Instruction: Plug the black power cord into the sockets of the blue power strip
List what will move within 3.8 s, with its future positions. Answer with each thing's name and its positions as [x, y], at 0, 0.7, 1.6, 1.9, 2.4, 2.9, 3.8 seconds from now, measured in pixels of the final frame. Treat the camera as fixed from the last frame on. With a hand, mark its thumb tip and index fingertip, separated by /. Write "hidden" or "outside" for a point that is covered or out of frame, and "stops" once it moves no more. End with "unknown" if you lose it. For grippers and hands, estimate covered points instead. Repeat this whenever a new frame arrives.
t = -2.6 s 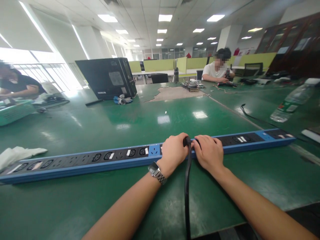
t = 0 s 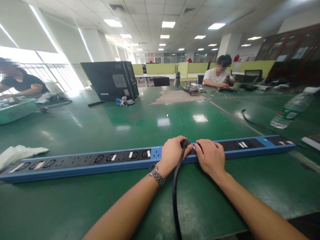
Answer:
black power cord: [174, 185] [176, 183] [97, 197] [130, 194] [136, 189] [175, 187] [196, 191]
left hand: [193, 145]/[189, 143] [184, 137]/[180, 132] [135, 147]/[135, 142] [160, 150]/[157, 146] [168, 144]/[164, 141] [193, 147]/[189, 143] [195, 149]/[190, 146]

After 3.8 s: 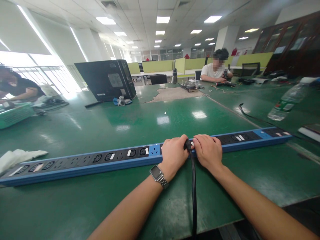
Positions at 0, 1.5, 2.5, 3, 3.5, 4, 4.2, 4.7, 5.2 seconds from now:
black power cord: [194, 185] [91, 202] [141, 192] [161, 183] [187, 184] [202, 183] [193, 185] [106, 192] [80, 197]
left hand: [192, 145]/[187, 143] [121, 156]/[122, 150] [157, 151]/[156, 145] [187, 140]/[185, 140] [191, 144]/[186, 143] [189, 144]/[189, 139] [188, 147]/[189, 139] [132, 138]/[130, 132] [114, 148]/[115, 142]

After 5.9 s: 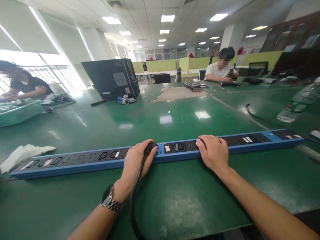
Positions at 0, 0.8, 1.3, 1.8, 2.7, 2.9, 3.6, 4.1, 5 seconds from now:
black power cord: [134, 188] [174, 185] [196, 185] [178, 182] [98, 191] [134, 188] [168, 184] [193, 185] [171, 180]
left hand: [157, 147]/[156, 143] [187, 144]/[187, 141] [195, 146]/[192, 140] [189, 132]/[187, 127] [129, 146]/[128, 139] [157, 146]/[156, 142] [186, 142]/[183, 138] [195, 145]/[192, 140] [185, 130]/[181, 125]

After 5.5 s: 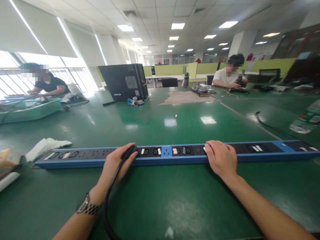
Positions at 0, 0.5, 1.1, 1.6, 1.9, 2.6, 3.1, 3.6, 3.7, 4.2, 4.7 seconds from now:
black power cord: [109, 191] [142, 186] [157, 189] [187, 184] [214, 190] [163, 181] [108, 190] [109, 191] [110, 190] [144, 186] [156, 188]
left hand: [136, 153]/[134, 145] [164, 147]/[162, 142] [170, 151]/[168, 144] [202, 145]/[197, 143] [203, 148]/[202, 144] [180, 134]/[174, 127] [135, 151]/[133, 145] [136, 152]/[133, 146] [135, 152]/[132, 146] [169, 147]/[166, 143] [171, 149]/[168, 144]

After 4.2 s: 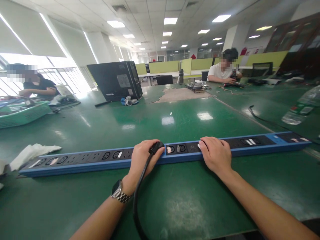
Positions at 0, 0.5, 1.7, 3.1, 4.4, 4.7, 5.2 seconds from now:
black power cord: [137, 189] [149, 190] [193, 189] [140, 191] [145, 193] [152, 198] [173, 188]
left hand: [163, 147]/[160, 143] [165, 149]/[161, 143] [198, 146]/[192, 142] [145, 124]/[141, 119] [166, 140]/[165, 144] [169, 149]/[168, 148] [190, 139]/[189, 142]

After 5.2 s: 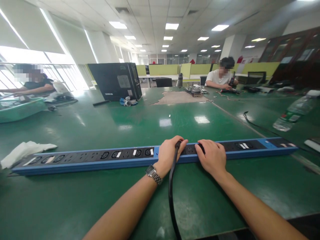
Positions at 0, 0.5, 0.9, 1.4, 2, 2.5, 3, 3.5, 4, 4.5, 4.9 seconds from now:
black power cord: [170, 187] [194, 189] [194, 188] [210, 178] [138, 186] [118, 198] [168, 192] [213, 183] [218, 185] [177, 186] [131, 195]
left hand: [188, 140]/[187, 143] [200, 146]/[195, 147] [192, 158]/[187, 140] [140, 165]/[135, 147] [131, 168]/[125, 153] [131, 166]/[125, 154] [131, 166]/[126, 151] [131, 166]/[126, 151] [131, 166]/[126, 150] [131, 167]/[126, 152] [131, 167]/[125, 154]
right hand: [197, 144]/[198, 142] [203, 143]/[198, 143] [190, 144]/[190, 142] [192, 142]/[190, 146] [131, 147]/[131, 149] [126, 140]/[129, 143] [159, 146]/[159, 149] [188, 136]/[187, 140] [191, 141]/[190, 145] [160, 142]/[160, 144] [126, 146]/[128, 149]

